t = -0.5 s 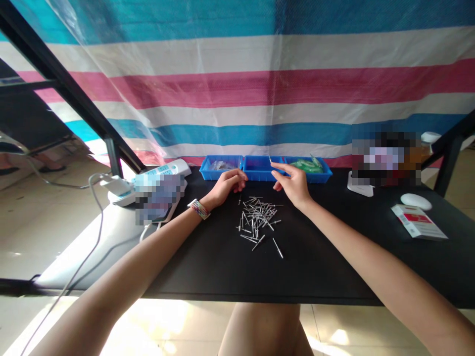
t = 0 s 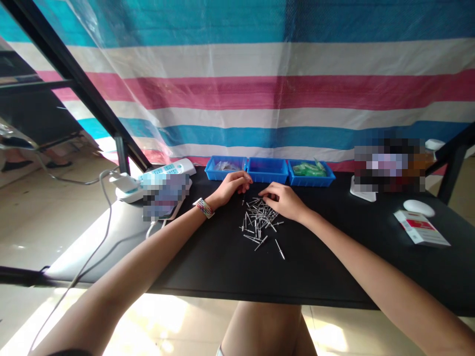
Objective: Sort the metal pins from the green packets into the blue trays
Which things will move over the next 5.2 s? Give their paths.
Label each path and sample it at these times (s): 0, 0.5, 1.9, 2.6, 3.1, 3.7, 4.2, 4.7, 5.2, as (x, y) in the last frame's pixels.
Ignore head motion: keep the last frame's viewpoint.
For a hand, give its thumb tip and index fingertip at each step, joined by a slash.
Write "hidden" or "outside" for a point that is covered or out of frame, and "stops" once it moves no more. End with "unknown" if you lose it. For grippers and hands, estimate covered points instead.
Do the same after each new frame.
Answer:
thin metal pin: hidden (263, 199) (262, 188) (263, 190) (264, 188) (264, 189) hidden hidden hidden
left hand: (250, 181)/(251, 183) (252, 181)/(252, 184) (263, 192)/(260, 192) (264, 190)/(259, 191) (264, 190)/(257, 193) (263, 191)/(256, 190) (251, 184)/(248, 186) stops
right hand: (264, 199)/(259, 199) (267, 198)/(264, 200) (263, 193)/(265, 187) (265, 189)/(266, 184) (268, 189)/(269, 184) (267, 190)/(271, 190) (279, 168)/(279, 172) (245, 211)/(240, 209) (249, 206)/(249, 207)

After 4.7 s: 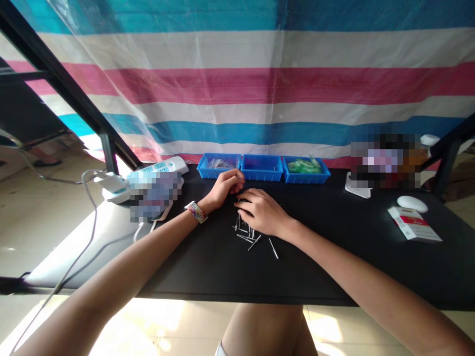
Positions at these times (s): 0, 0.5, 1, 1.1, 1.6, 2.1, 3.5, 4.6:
thin metal pin: hidden hidden (246, 199) (247, 198) (257, 188) (257, 185) (257, 187) hidden
left hand: (244, 179)/(242, 182) (244, 180)/(243, 182) (248, 184)/(246, 187) (248, 185)/(246, 188) (250, 184)/(252, 190) (255, 187)/(250, 190) (256, 188)/(249, 188) (246, 180)/(247, 181)
right hand: (239, 210)/(233, 208) (243, 205)/(243, 206) (250, 199)/(247, 203) (253, 197)/(247, 200) (260, 183)/(263, 183) (260, 183)/(263, 184) (263, 186)/(265, 185) (260, 195)/(257, 197)

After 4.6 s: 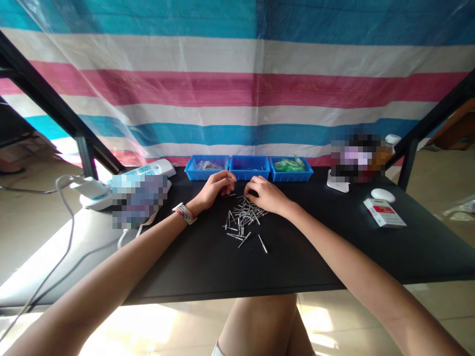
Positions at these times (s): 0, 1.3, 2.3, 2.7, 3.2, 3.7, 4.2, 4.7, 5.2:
thin metal pin: (241, 196) (244, 187) (245, 184) (245, 184) hidden hidden hidden hidden hidden
left hand: (235, 181)/(235, 182) (241, 185)/(238, 189) (241, 185)/(236, 188) (238, 182)/(236, 185) (228, 176)/(230, 178) (230, 177)/(229, 179) (233, 179)/(233, 183) (240, 185)/(238, 192) (238, 184)/(237, 189)
right hand: (249, 195)/(246, 197) (248, 187)/(252, 184) (250, 186)/(254, 185) (250, 185)/(255, 184) (239, 192)/(235, 194) (244, 197)/(236, 200) (247, 192)/(241, 191) (247, 188)/(246, 183) (248, 184)/(250, 188)

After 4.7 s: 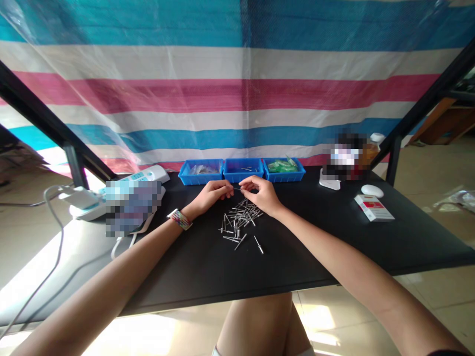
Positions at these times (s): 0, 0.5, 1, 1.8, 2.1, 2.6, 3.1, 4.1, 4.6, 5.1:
thin metal pin: (237, 188) (238, 187) (238, 187) (245, 168) (245, 170) hidden hidden hidden hidden hidden
thin metal pin: hidden hidden hidden hidden hidden (249, 199) (244, 192) stops
right hand: (241, 190)/(240, 186) (242, 187)/(244, 190) (243, 188)/(244, 187) (250, 173)/(252, 174) (253, 172)/(251, 176) (254, 198)/(252, 200) (248, 192)/(251, 191) stops

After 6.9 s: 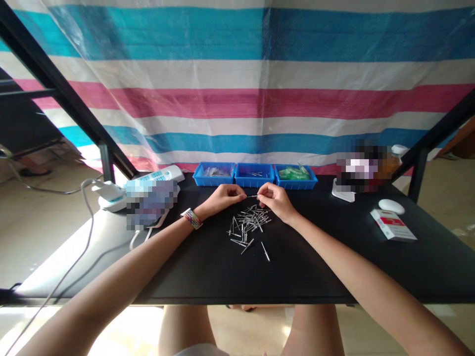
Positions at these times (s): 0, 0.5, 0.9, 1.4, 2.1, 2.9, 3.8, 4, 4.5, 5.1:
thin metal pin: (252, 196) (258, 189) (263, 179) hidden hidden hidden hidden hidden hidden hidden
thin metal pin: hidden hidden hidden hidden (252, 195) (252, 194) (253, 191) (263, 173) hidden hidden
left hand: (248, 197)/(244, 201) (245, 192)/(243, 197) (243, 193)/(244, 197) (244, 193)/(244, 198) (246, 193)/(245, 200) (247, 194)/(245, 200) (249, 198)/(242, 198) (248, 196)/(243, 198) (246, 192)/(234, 196) (244, 188)/(246, 200)
right hand: (256, 197)/(261, 196) (262, 190)/(266, 189) (268, 180)/(267, 184) (257, 205)/(255, 207) (257, 196)/(259, 195) (256, 195)/(259, 195) (259, 192)/(263, 191) (268, 178)/(267, 179) (254, 206)/(253, 208) (255, 201)/(257, 200)

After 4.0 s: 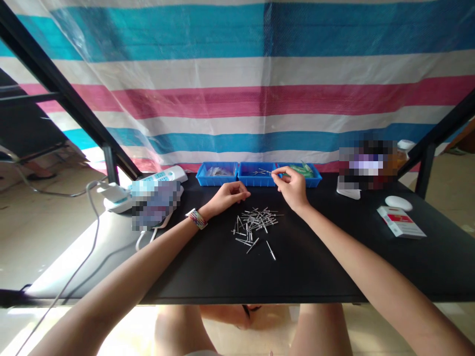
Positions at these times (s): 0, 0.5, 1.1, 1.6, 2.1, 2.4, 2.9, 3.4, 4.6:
thin metal pin: hidden hidden (255, 197) (255, 194) (253, 193) (254, 193) (261, 170) hidden hidden
left hand: (252, 194)/(246, 197) (250, 191)/(238, 195) (247, 187)/(249, 199) (251, 193)/(249, 201) (251, 196)/(247, 198) (251, 196)/(247, 198) (247, 191)/(249, 192) (248, 188)/(236, 200) (250, 193)/(249, 201)
right hand: (271, 177)/(271, 177) (258, 205)/(257, 207) (259, 200)/(261, 199) (258, 197)/(261, 195) (256, 196)/(260, 193) (258, 193)/(262, 193) (269, 175)/(270, 177) (266, 190)/(263, 190) (260, 198)/(262, 197)

